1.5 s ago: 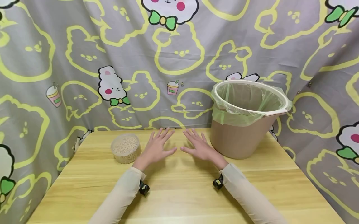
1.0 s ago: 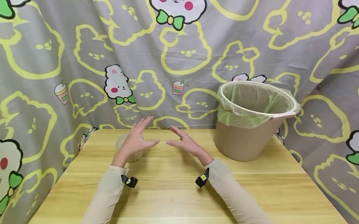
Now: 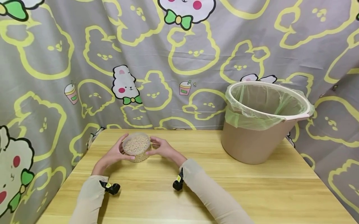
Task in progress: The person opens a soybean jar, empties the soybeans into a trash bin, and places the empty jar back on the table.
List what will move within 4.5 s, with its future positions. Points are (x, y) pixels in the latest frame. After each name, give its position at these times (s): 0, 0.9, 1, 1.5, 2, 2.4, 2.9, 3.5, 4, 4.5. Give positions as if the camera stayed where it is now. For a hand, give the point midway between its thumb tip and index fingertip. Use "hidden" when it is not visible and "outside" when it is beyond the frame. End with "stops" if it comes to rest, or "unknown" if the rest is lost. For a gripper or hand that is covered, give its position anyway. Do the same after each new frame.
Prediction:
clear round plastic jar: (137, 149) (156, 136) (160, 131) (186, 118) (189, 118) (187, 119) (194, 120) (194, 121) (195, 121) (192, 121)
translucent round jar lid: (136, 144) (156, 130) (161, 125) (188, 112) (191, 112) (188, 113) (196, 116) (196, 116) (197, 117) (193, 116)
soybeans: (137, 149) (156, 133) (161, 129) (188, 114) (191, 115) (188, 116) (196, 118) (195, 119) (196, 119) (193, 119)
left hand: (130, 146) (152, 133) (156, 129) (181, 114) (187, 117) (185, 117) (191, 119) stops
right hand: (147, 146) (163, 133) (167, 129) (193, 117) (197, 117) stops

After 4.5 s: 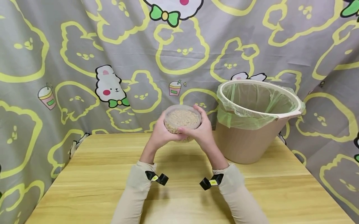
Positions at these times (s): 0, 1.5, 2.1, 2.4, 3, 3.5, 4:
clear round plastic jar: (182, 123) (188, 127) (185, 125) (178, 124) (151, 113) stops
translucent round jar lid: (183, 118) (191, 121) (187, 120) (191, 116) (190, 118) (185, 132) (190, 148)
soybeans: (182, 121) (188, 125) (185, 123) (177, 123) (151, 110) stops
left hand: (181, 122) (190, 126) (185, 123) (181, 121) (149, 110) stops
right hand: (186, 116) (192, 119) (188, 118) (191, 117) (190, 119) (186, 133) (189, 147)

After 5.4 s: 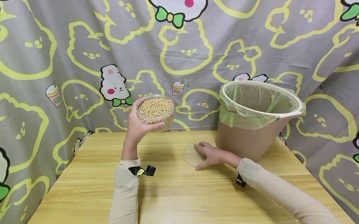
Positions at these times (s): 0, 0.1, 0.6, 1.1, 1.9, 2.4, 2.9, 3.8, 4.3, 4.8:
clear round plastic jar: (155, 113) (155, 112) (155, 113) (158, 114) (184, 110) (203, 91) (215, 87) (224, 82) stops
soybeans: (155, 110) (155, 109) (155, 110) (158, 111) (184, 107) (203, 89) (216, 85) (228, 83) (228, 85) (230, 86)
left hand: (154, 110) (154, 110) (154, 111) (156, 112) (183, 106) (202, 87) (216, 82) (225, 77) (226, 78) (228, 78)
right hand: (195, 157) (195, 157) (197, 141) (238, 105) (249, 110) stops

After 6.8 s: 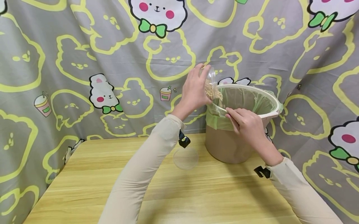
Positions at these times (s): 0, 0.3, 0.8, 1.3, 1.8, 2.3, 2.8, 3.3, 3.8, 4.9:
clear round plastic jar: (209, 85) (210, 85) (213, 85) (214, 86) (216, 86) (218, 87) (219, 88) (221, 90) (224, 93) (226, 76)
soybeans: (213, 91) (213, 92) (215, 94) (215, 94) (214, 95) (214, 96) (216, 98) hidden hidden hidden
left hand: (212, 84) (212, 84) (214, 83) (216, 82) (215, 82) (215, 81) (217, 82) (221, 80) (224, 81) (225, 72)

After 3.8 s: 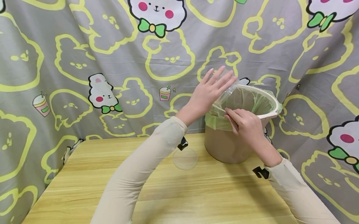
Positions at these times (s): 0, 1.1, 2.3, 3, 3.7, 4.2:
clear round plastic jar: (223, 93) (225, 75) (225, 92) (221, 86) (182, 102) (162, 124)
left hand: (223, 81) (225, 72) (227, 79) (217, 78) (179, 103) (159, 125)

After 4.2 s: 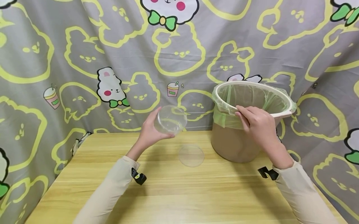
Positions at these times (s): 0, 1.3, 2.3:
clear round plastic jar: (171, 121) (164, 145) (159, 143)
left hand: (167, 121) (160, 146) (156, 143)

